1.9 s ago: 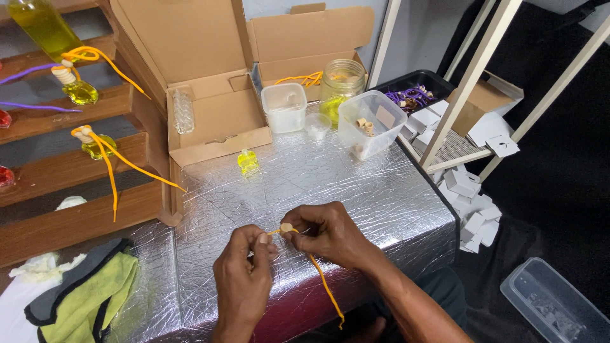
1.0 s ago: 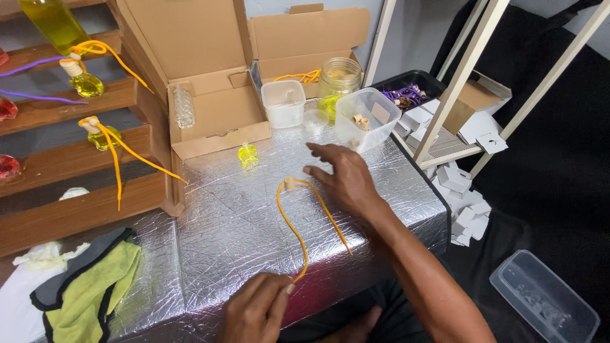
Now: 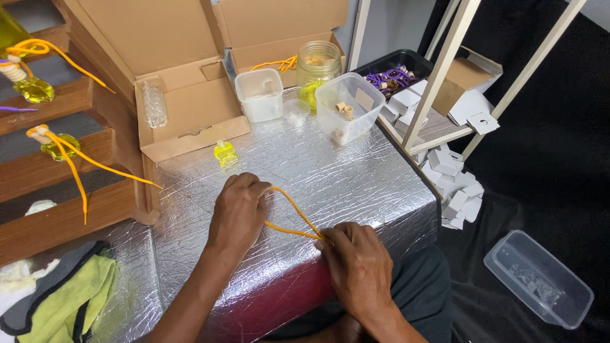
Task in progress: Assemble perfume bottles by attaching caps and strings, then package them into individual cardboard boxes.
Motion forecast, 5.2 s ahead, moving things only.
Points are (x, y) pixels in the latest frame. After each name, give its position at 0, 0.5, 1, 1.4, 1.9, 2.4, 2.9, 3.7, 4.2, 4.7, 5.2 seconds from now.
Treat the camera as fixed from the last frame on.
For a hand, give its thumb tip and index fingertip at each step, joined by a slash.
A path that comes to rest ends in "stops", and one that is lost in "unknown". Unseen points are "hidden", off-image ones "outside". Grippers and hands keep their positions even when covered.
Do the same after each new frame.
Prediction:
orange cord: (291, 212) (265, 216) (300, 218) (302, 219) (302, 218) (304, 215) (304, 216) (311, 237) (257, 225) (294, 172) (273, 212)
wooden bottle cap: hidden hidden (241, 214) (241, 214) (241, 214) (241, 214) (241, 214) (209, 247) (186, 272) hidden hidden
left hand: (262, 196)/(271, 184) (232, 217)/(237, 194) (295, 224)/(300, 223) (304, 222)/(306, 220) (302, 221)/(305, 222) (302, 218)/(305, 219) (302, 222)/(305, 222) (260, 266)/(265, 271) (264, 225)/(265, 197) (291, 175)/(294, 176) (290, 177)/(295, 180)
right hand: (319, 242)/(324, 232) (323, 222)/(324, 224) (320, 215)/(315, 215) (319, 219)/(315, 210) (316, 212)/(311, 208) (309, 214)/(310, 216) (317, 207)/(316, 209) (366, 195)/(360, 203) (274, 202)/(278, 211) (328, 122)/(322, 114) (354, 110)/(345, 112)

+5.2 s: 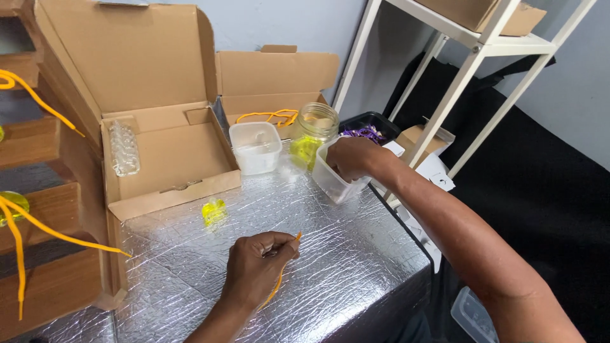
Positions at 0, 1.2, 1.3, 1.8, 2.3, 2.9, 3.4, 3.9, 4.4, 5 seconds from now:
orange cord: (277, 284) (271, 210) (273, 213) (274, 216) (271, 224) (272, 226) (275, 223) (276, 222) (276, 220) (318, 190)
small wooden bead: hidden (281, 186) (280, 199) (279, 204) (280, 209) (279, 213) (276, 219) (276, 219) (278, 218) hidden
left hand: (298, 242)/(302, 245) (273, 219)/(278, 215) (273, 220)/(278, 217) (273, 224)/(277, 228) (272, 228)/(277, 233) (273, 232)/(276, 237) (274, 225)/(280, 234) (277, 224)/(280, 228) (281, 225)/(284, 226) (290, 240)/(290, 245)
right hand: (351, 169)/(340, 170) (283, 190)/(277, 188) (282, 197)/(277, 195) (279, 209)/(273, 202) (280, 218)/(276, 207) (279, 221)/(276, 213) (276, 227)/(272, 221) (279, 218)/(278, 218) (277, 213)/(278, 218) (358, 139)/(355, 144)

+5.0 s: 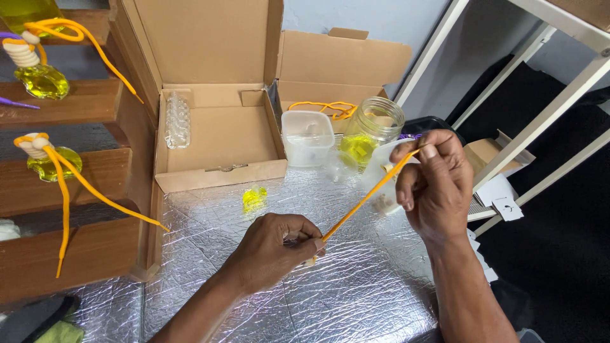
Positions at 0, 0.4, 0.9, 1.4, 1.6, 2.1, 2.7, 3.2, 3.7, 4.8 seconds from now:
orange cord: (367, 197) (384, 200) (330, 220) (295, 228) (297, 222) (309, 228) (322, 223) (323, 227) (335, 233) (270, 223)
wooden bottle cap: (311, 259) (302, 241) (290, 217) (277, 190) (288, 185) (288, 183) (289, 183) (289, 193) (284, 190) (284, 191)
small yellow perfume bottle: (254, 198) (254, 198) (254, 198) (254, 198) (254, 198) (263, 195) (274, 201) stops
left hand: (326, 246)/(325, 251) (317, 242)/(317, 245) (318, 225)/(317, 224) (246, 170)/(241, 167) (270, 192)/(240, 171) (265, 205)/(267, 187) (278, 207)/(282, 190) (277, 210)/(285, 194) (279, 208)/(281, 193) (283, 209)/(283, 197)
right hand: (426, 145)/(422, 150) (465, 139)/(459, 143) (325, 238)/(317, 205) (267, 206)/(265, 189) (283, 197)/(278, 179) (282, 190)/(274, 175) (288, 181)/(288, 179) (287, 187)/(288, 190) (288, 189)/(279, 177) (290, 194)/(278, 177)

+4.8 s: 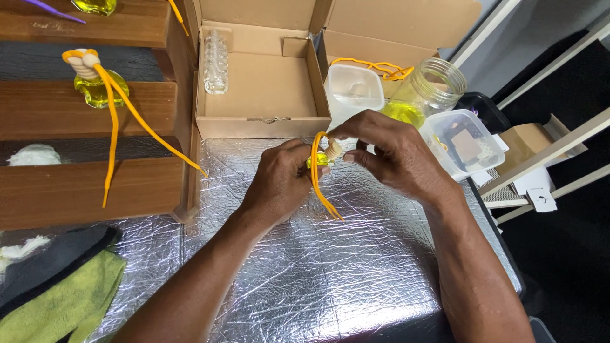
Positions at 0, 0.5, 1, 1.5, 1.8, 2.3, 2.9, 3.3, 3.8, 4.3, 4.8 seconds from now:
orange cord: (315, 181) (316, 172) (315, 158) (313, 145) (314, 133) (368, 115) (355, 174) (351, 171) (356, 212) (378, 220) (382, 224)
wooden bottle cap: (334, 149) (336, 151) (333, 150) (327, 137) (322, 129) (335, 147) (342, 150) (341, 149) (343, 151) (344, 153) (332, 145)
small yellow perfume bottle: (318, 160) (321, 160) (321, 160) (322, 152) (320, 144) (326, 158) (328, 160) (330, 159) (323, 158) (328, 162) (323, 170)
left hand: (326, 169)/(327, 157) (322, 168)/(329, 155) (323, 164)/(326, 156) (327, 157)/(331, 152) (327, 151)/(323, 137) (328, 161)/(334, 148) (325, 153)/(341, 156) (325, 152)/(340, 154) (322, 156)/(329, 146) (340, 171)/(344, 158) (331, 181)/(332, 177)
right hand: (339, 153)/(329, 133) (341, 147)/(333, 132) (338, 152)/(334, 127) (324, 158)/(326, 138) (329, 140)/(330, 134) (364, 119)/(360, 119) (348, 157)/(329, 140) (352, 159)/(331, 135) (330, 147)/(345, 158) (328, 152)/(352, 159) (323, 153)/(349, 173)

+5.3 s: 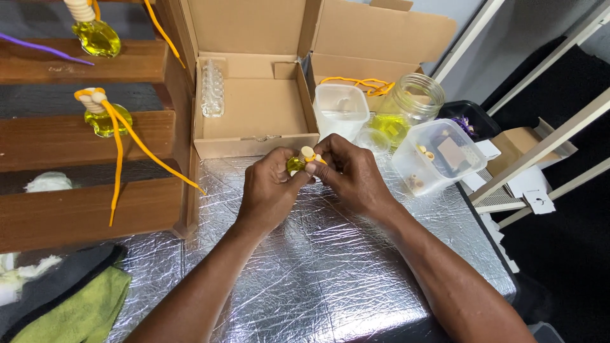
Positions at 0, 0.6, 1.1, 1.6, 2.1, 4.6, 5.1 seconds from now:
orange cord: (319, 159) (314, 154) (311, 156) (322, 160) (320, 154) (384, 179) (380, 177)
wooden bottle cap: (307, 152) (293, 145) (284, 156) hidden hidden (314, 166) (313, 162)
small yellow perfume bottle: (295, 165) (285, 157) (279, 169) (289, 177) (296, 180) (309, 181) (309, 178)
small wooden bead: hidden (326, 155) (320, 155) (305, 161) hidden hidden hidden
left hand: (312, 169)/(308, 160) (300, 161)/(301, 149) (291, 171)/(285, 157) (312, 174)/(312, 149) (301, 159)/(303, 157) unknown
right hand: (307, 164)/(313, 158) (327, 157)/(321, 157) (328, 153)/(325, 149) (313, 158)/(313, 159) (337, 150)/(337, 155) (305, 175)/(296, 156) (309, 169)/(301, 156)

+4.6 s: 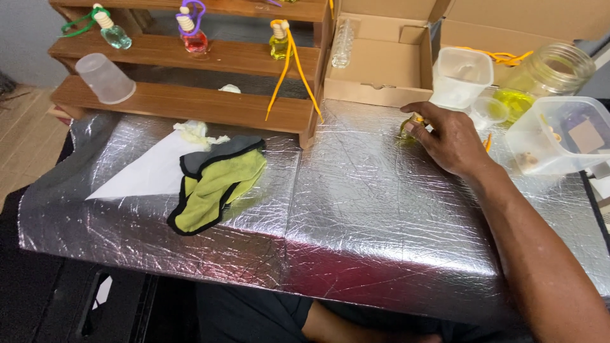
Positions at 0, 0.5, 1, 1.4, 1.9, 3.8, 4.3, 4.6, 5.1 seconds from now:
orange cord: (487, 143) (483, 143) (490, 149) (440, 118) (482, 144) (483, 147) (480, 150) (486, 148) (522, 148)
wooden bottle cap: (417, 120) (417, 119) (429, 121) (436, 118) (424, 117) (426, 120) (423, 121) (422, 121) (451, 110)
small yellow perfume bottle: (409, 132) (408, 133) (419, 134) (424, 133) (414, 129) (416, 133) (414, 134) (414, 129) (437, 128)
flat white and brown cardboard box blank: hidden hidden hidden hidden hidden hidden (22, 312) (125, 267) (382, 156)
right hand: (407, 125)/(403, 108) (411, 124)/(407, 112) (421, 125)/(418, 114) (425, 121)/(422, 108) (413, 119)/(412, 104) (419, 121)/(414, 110) (418, 125)/(414, 113) (416, 126)/(413, 111) (456, 108)/(444, 95)

